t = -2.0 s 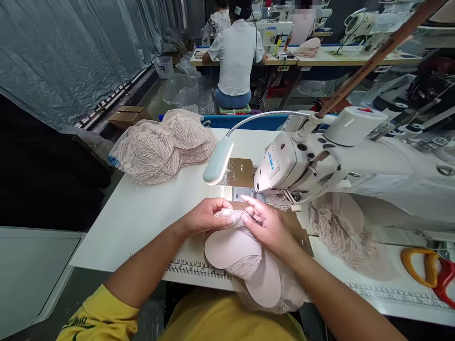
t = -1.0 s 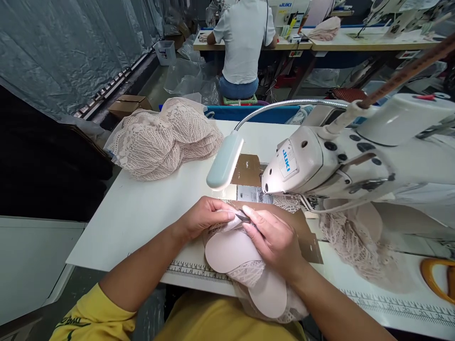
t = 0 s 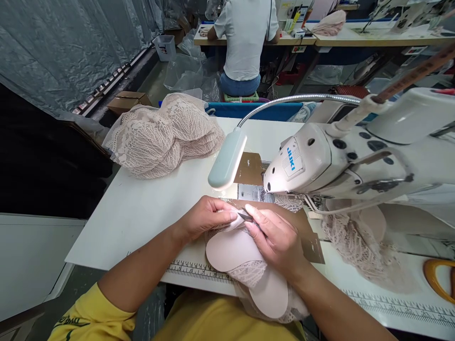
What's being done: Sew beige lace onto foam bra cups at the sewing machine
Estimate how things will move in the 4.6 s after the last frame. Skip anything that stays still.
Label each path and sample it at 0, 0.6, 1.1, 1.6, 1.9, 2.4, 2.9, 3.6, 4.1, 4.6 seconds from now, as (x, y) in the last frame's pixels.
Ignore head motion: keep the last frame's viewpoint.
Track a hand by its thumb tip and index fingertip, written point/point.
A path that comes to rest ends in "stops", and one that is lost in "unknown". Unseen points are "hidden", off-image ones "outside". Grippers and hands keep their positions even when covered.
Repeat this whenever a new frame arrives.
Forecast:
joined pair of beige lace bra cups: (250, 265) (249, 265) (250, 265) (251, 270) (251, 272) (251, 268) (252, 273) (251, 276) (249, 273) (248, 280)
black thread snips: (245, 216) (245, 217) (247, 215) (257, 227) (253, 228) (284, 234) (255, 222) (254, 227) (261, 219) (246, 217)
left hand: (239, 215)/(239, 220) (239, 214)/(237, 222) (241, 215)/(236, 222) (241, 219)/(241, 222) (242, 223)/(241, 225) (234, 218)/(233, 221) (233, 215)/(215, 210) (235, 219)/(234, 226) (234, 204)/(229, 214) (235, 207)/(227, 215)
right hand: (251, 224)/(247, 205) (251, 224)/(247, 205) (253, 223)/(244, 208) (247, 223)/(241, 221) (251, 224)/(248, 228) (266, 237)/(268, 245) (247, 220)/(245, 226) (248, 224)/(245, 229) (250, 217)/(248, 209) (245, 221)/(237, 209)

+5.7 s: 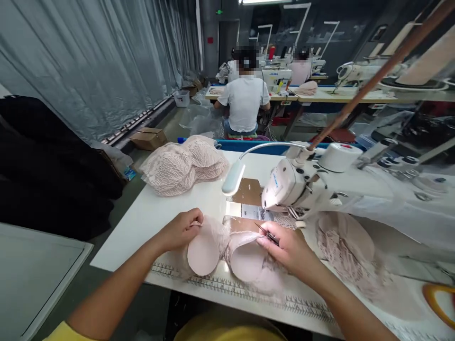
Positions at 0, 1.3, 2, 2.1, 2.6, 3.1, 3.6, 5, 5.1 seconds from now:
joined pair of beige lace bra cups: (227, 253) (182, 165) (180, 159) stops
black thread snips: (270, 236) (303, 249) (330, 325) (336, 335) (384, 282) (434, 298) (260, 269) (331, 273) (331, 273)
foam bra cup with beige lace: hidden hidden hidden hidden (366, 265) (316, 328) (240, 249) (255, 254) (278, 281)
foam bra cup with beige lace: hidden hidden hidden hidden hidden (278, 334) (223, 301) (164, 250) (164, 250)
bunch of beige lace and mesh pieces: (350, 256) (350, 256) (360, 287) (362, 289) (367, 305) (390, 299) (376, 286) stops
left hand: (199, 228)/(203, 228) (178, 176)/(175, 154) (351, 256)/(334, 247) (358, 253)/(337, 244) (400, 246)/(380, 245) (289, 285)/(292, 286) (251, 287)/(253, 266) (231, 253)/(237, 240) (250, 285)/(255, 264)
right hand: (260, 235)/(260, 241) (302, 248)/(293, 240) (351, 332)/(338, 323) (352, 337)/(347, 335) (384, 279)/(376, 262) (425, 295)/(420, 271) (269, 284)/(256, 277) (277, 296)/(263, 274) (274, 290)/(269, 283)

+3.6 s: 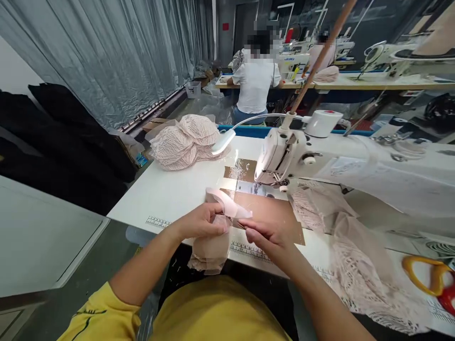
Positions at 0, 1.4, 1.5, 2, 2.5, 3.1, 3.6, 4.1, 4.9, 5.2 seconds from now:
black thread snips: (243, 224) (313, 240) stops
foam bra cup with beige lace: (226, 205) (242, 214) (257, 233) (252, 249) (246, 269) (251, 262) (252, 239) (257, 239) (252, 216) (245, 217)
foam bra cup with beige lace: (210, 248) (166, 210) stops
left hand: (231, 230)/(237, 220) (221, 213)/(228, 204) (233, 236)/(241, 222) (261, 266)/(270, 250) (236, 273)/(251, 265) (249, 258)/(262, 241) (242, 267)/(261, 249) (251, 242)/(260, 228) (223, 202)/(245, 213) (245, 239)/(248, 220)
right hand: (247, 230)/(239, 230) (254, 242)/(247, 231) (251, 236)/(250, 235) unknown

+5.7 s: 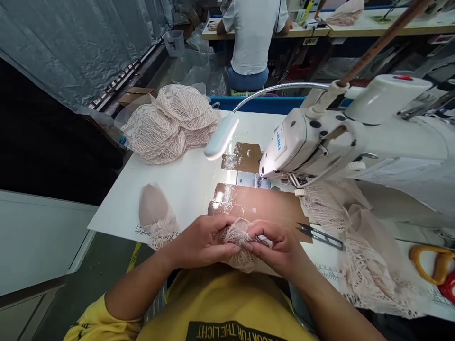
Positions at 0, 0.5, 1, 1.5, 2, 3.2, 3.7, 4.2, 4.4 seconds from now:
foam bra cup with beige lace: (240, 244) (233, 236) (238, 236) (241, 247) (244, 251) (243, 187) (244, 191) (247, 182) (246, 182)
left hand: (235, 252)/(241, 227) (234, 242)/(236, 227) (233, 229)/(233, 236) (240, 242)/(238, 239) (249, 247)/(240, 243) (261, 214)/(249, 217) (254, 197)/(259, 192) (257, 197)/(260, 186) (258, 199)/(261, 186)
right hand: (243, 243)/(247, 246) (243, 230)/(248, 239) (247, 226)/(246, 228) (247, 231)/(247, 243) (250, 235)/(253, 245) (269, 209)/(257, 208) (272, 204)/(258, 198) (272, 198)/(258, 192) (270, 199)/(258, 194)

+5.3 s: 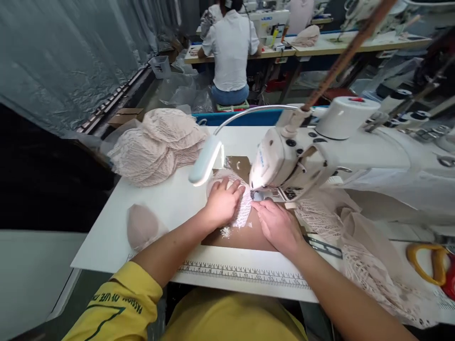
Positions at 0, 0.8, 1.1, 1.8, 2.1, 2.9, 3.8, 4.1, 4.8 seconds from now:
foam bra cup with beige lace: (230, 198) (157, 220) stops
foam bra cup with beige lace: (144, 228) (144, 228) (159, 251) (194, 297) (203, 335) (287, 271) (250, 335) (244, 308) (235, 298)
left hand: (239, 201)/(244, 188) (117, 231)/(126, 228) (138, 236)/(138, 244) (150, 289)/(161, 290) (187, 293)/(192, 290) (208, 279)/(205, 233) (231, 326)/(236, 264) (225, 310)/(219, 295) (218, 298)/(218, 254)
right hand: (263, 211)/(252, 203) (259, 223)/(252, 212) (223, 272)/(212, 258) (225, 272)/(220, 276) (257, 283)/(243, 251) (271, 305)/(266, 298) (254, 321)/(260, 301) (270, 270)/(258, 266) (250, 285)/(254, 293)

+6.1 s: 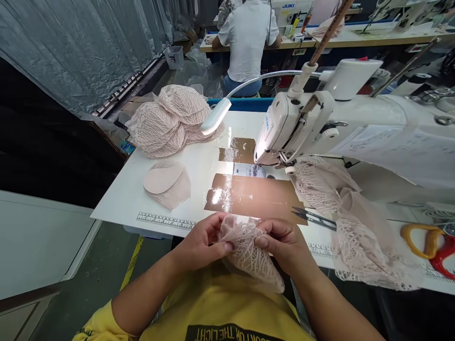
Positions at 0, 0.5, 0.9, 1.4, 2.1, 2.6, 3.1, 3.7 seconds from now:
foam bra cup with beige lace: (249, 251) (252, 251) (242, 241) (238, 243) (246, 224) (214, 182) (234, 173) (232, 175)
left hand: (231, 249)/(237, 230) (223, 234)/(236, 219) (210, 223)/(206, 230) (243, 244)/(239, 240) (248, 204)/(244, 212) (205, 159)/(201, 163) (268, 190)/(258, 194) (254, 181)/(255, 183)
right hand: (254, 238)/(257, 241) (261, 231)/(262, 230) (271, 228)/(272, 227) (244, 226)/(242, 231) (254, 204)/(258, 212) (279, 192)/(274, 189) (269, 188)/(254, 188) (267, 189)/(254, 180)

